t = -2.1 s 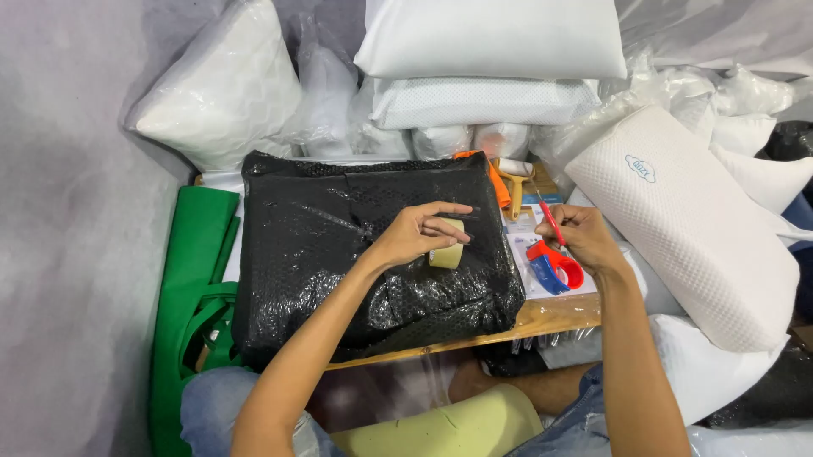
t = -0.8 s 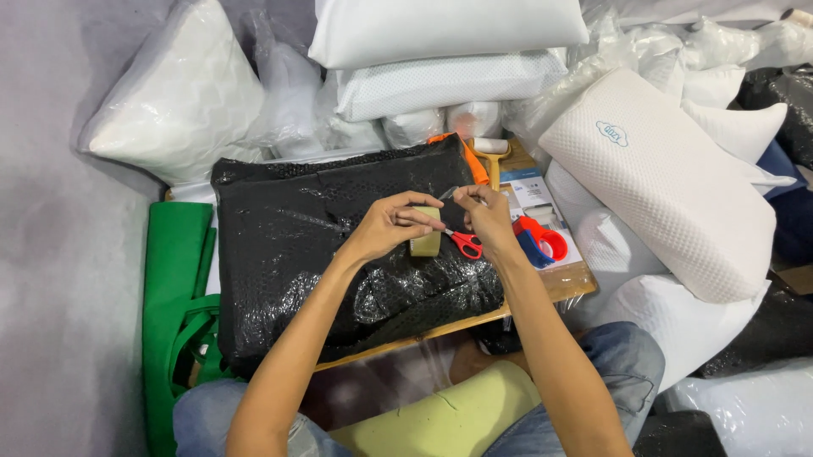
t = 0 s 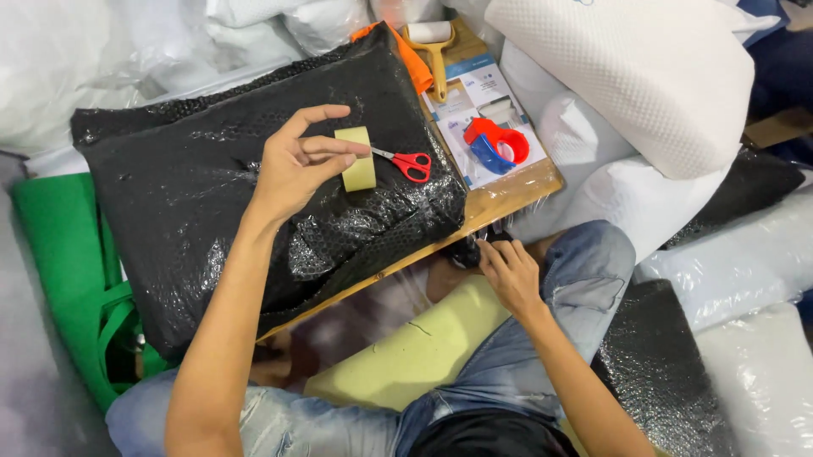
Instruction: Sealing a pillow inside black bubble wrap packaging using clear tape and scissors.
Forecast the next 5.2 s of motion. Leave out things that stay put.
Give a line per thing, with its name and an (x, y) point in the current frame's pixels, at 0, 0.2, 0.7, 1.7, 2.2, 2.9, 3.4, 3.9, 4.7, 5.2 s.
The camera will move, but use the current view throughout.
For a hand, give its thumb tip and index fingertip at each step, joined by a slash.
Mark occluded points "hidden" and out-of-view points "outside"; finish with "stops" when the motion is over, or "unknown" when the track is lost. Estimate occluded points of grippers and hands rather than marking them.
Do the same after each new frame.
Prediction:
roll of clear tape: (356, 159) (357, 159) (357, 157) (362, 152) (361, 151) (359, 151) (359, 151) (348, 156) (340, 166) (343, 161)
strip of clear tape: (481, 236) (468, 237) (562, 185) (561, 187) (571, 179) (558, 186) (558, 184) hidden hidden hidden
left hand: (355, 162)/(348, 111) (356, 162)/(347, 111) (354, 162)/(348, 110) (353, 156)/(345, 107) (353, 157)/(346, 109) (353, 158)/(347, 113) (355, 157)/(349, 113) (353, 149)/(347, 107) (334, 144)/(335, 108) (324, 138)/(326, 118)
right hand: (486, 249)/(479, 242) (475, 252)/(469, 244) (572, 194)/(567, 189) (573, 196)/(563, 190) (584, 189)/(581, 180) (563, 202)/(560, 191) (562, 211)/(561, 185) (552, 197)/(568, 171) (349, 183)/(370, 132) (328, 186)/(357, 140)

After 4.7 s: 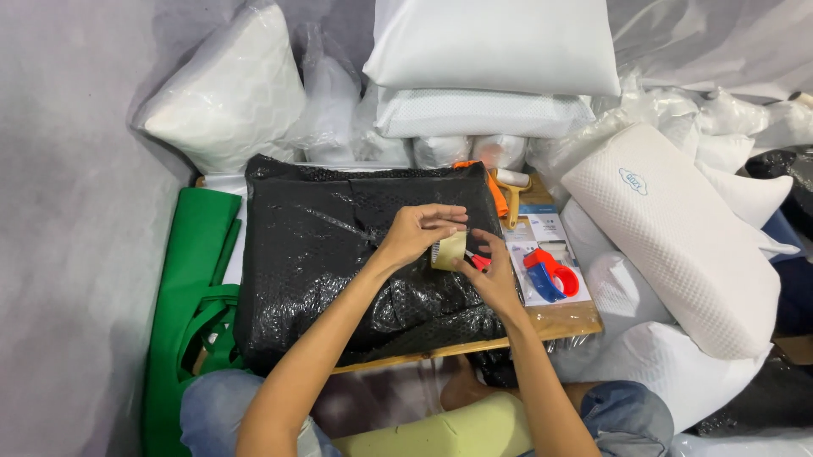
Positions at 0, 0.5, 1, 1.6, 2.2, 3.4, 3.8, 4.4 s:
roll of clear tape: (448, 250) (453, 247) (451, 257) (430, 268) (458, 301) (461, 250) stops
left hand: (455, 233)/(464, 210) (452, 226)/(458, 214) (441, 230)/(440, 204) (408, 224)/(409, 211) (452, 245)/(456, 233) (481, 224)/(480, 210) (474, 217)/(470, 199) (465, 209)/(460, 201)
right hand: (450, 264)/(473, 234) (432, 262)/(462, 237) (429, 274)/(457, 245) (413, 292)/(436, 259) (436, 321)/(458, 293) (468, 252)/(485, 227) (476, 212)/(477, 208) (476, 209)/(475, 205)

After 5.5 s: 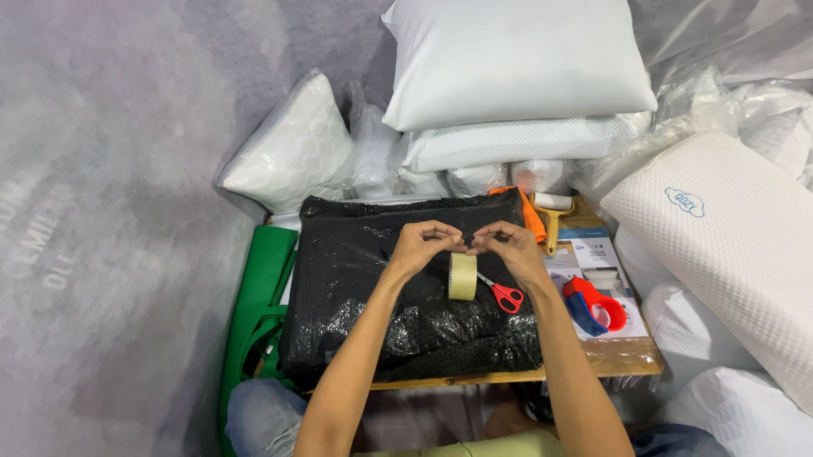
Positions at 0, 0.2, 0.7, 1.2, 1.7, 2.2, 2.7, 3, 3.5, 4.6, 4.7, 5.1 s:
roll of clear tape: (462, 277) (463, 276) (463, 277) (462, 277) (463, 278) (463, 277) (463, 274) (462, 276) (461, 274) (495, 268) (499, 267) (505, 265)
left hand: (463, 241)/(462, 231) (463, 241)/(463, 232) (460, 244)/(465, 233) (461, 245)/(465, 234) (460, 244)/(464, 234) (461, 246)/(465, 234) (474, 250)/(468, 233) (470, 244)/(470, 234) (461, 241)/(466, 230) (487, 277)/(493, 274) (492, 279)/(498, 277) (497, 285)/(503, 283)
right hand: (474, 241)/(476, 233) (473, 241)/(475, 232) (474, 244)/(475, 235) (473, 246)/(471, 237) (473, 250)/(472, 240) (474, 245)/(475, 236) (475, 243)/(481, 230) (474, 242)/(482, 230) (480, 250)/(491, 229) (490, 276)/(494, 268) (492, 276)/(498, 267) (497, 285)/(503, 269)

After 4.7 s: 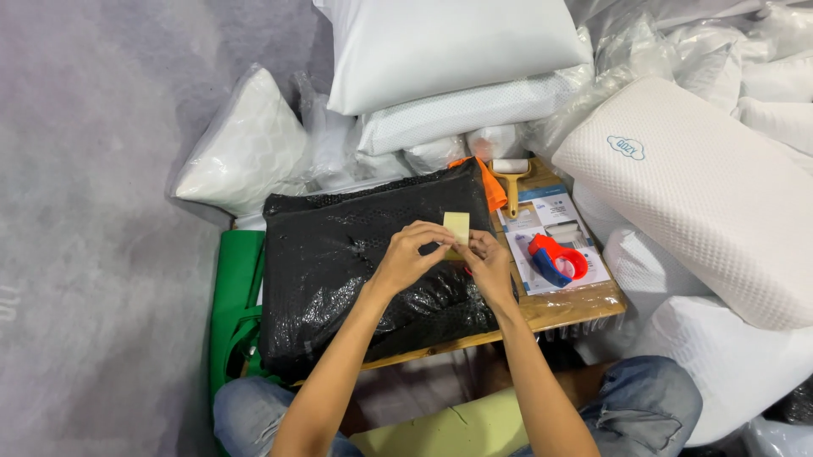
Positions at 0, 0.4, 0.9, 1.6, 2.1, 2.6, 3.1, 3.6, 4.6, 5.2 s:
roll of clear tape: (456, 234) (461, 231) (456, 235) (451, 244) (566, 203) (564, 218) stops
red-handled scissors: (467, 262) (467, 262) (467, 262) (467, 262) (467, 262) (467, 262) (465, 260) (507, 225) (507, 236) (507, 236)
left hand: (450, 246)/(455, 243) (454, 250)/(459, 248) (449, 256)/(453, 254) (469, 265)/(466, 224) (428, 342)/(433, 329) (372, 318)/(375, 327) (322, 281)/(312, 268) (321, 282)/(311, 268) (282, 281)/(256, 278) (387, 355)/(384, 330)
right hand: (452, 244)/(458, 235) (457, 252)/(462, 236) (456, 259)/(461, 235) (452, 263)/(456, 235) (565, 224)/(558, 200) (546, 239)/(535, 227) (464, 272)/(466, 255) (498, 231)/(508, 224) (477, 299)/(518, 284) (414, 347)/(412, 326)

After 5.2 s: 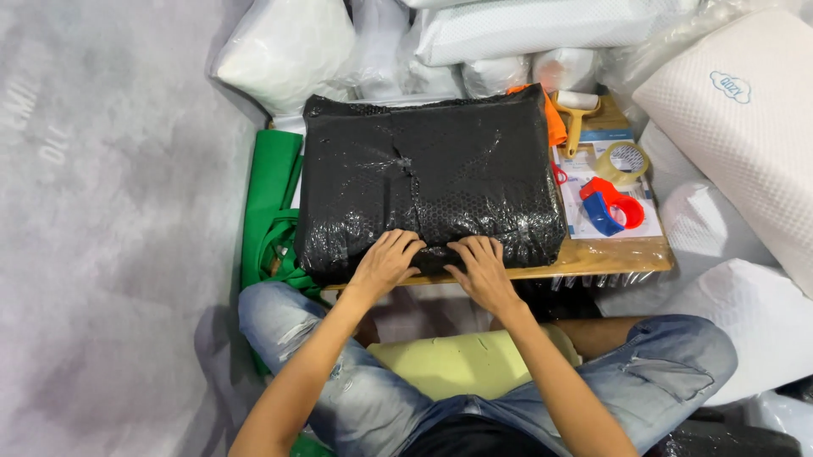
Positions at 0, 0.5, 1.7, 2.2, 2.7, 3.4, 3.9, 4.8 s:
strip of clear tape: hidden hidden hidden hidden hidden (544, 282) (554, 285) (558, 258)
left hand: (418, 272)/(420, 246) (421, 256)/(416, 250) (413, 254)/(404, 249) (425, 261)/(426, 243) (425, 245)/(423, 243) (426, 241)/(425, 240) (428, 241)/(426, 241) (430, 243)/(432, 243)
right hand: (448, 267)/(448, 246) (437, 260)/(441, 247) (438, 250)/(440, 248) (437, 249)/(443, 245) (437, 244)/(444, 243) (541, 281)/(548, 291) (556, 285)/(551, 292) (559, 270)/(558, 278)

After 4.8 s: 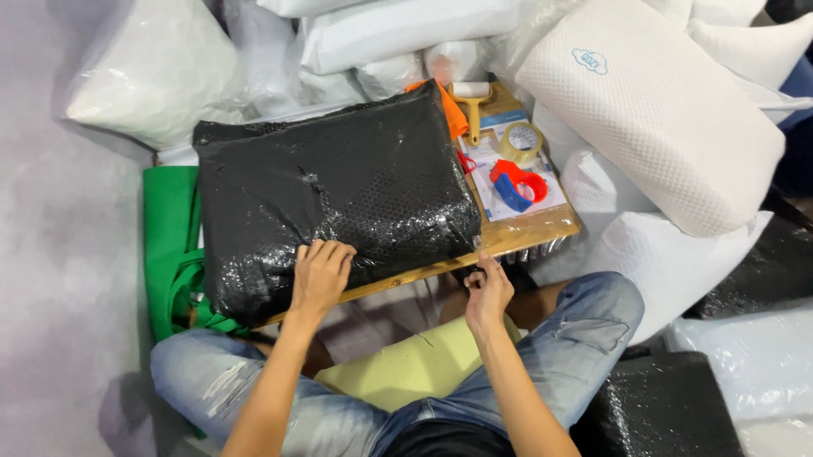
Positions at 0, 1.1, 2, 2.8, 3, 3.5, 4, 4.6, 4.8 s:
strip of clear tape: (478, 244) (421, 254) (424, 249) (409, 250) (406, 250) (401, 250) (397, 251) (391, 251) (386, 252)
left hand: (350, 255)/(352, 255) (426, 249)/(424, 248) (424, 241)/(424, 239) (410, 241)/(409, 239) (406, 243)/(404, 241) (400, 241)/(400, 240) (399, 240)/(399, 239) (391, 239)/(390, 237) (383, 237)/(386, 235)
right hand: (480, 254)/(482, 262) (414, 268)/(413, 256) (418, 264)/(418, 253) (405, 266)/(407, 249) (402, 263)/(403, 263) (396, 265)/(396, 250) (392, 269)/(391, 251) (387, 264)/(388, 262) (377, 289)/(395, 244)

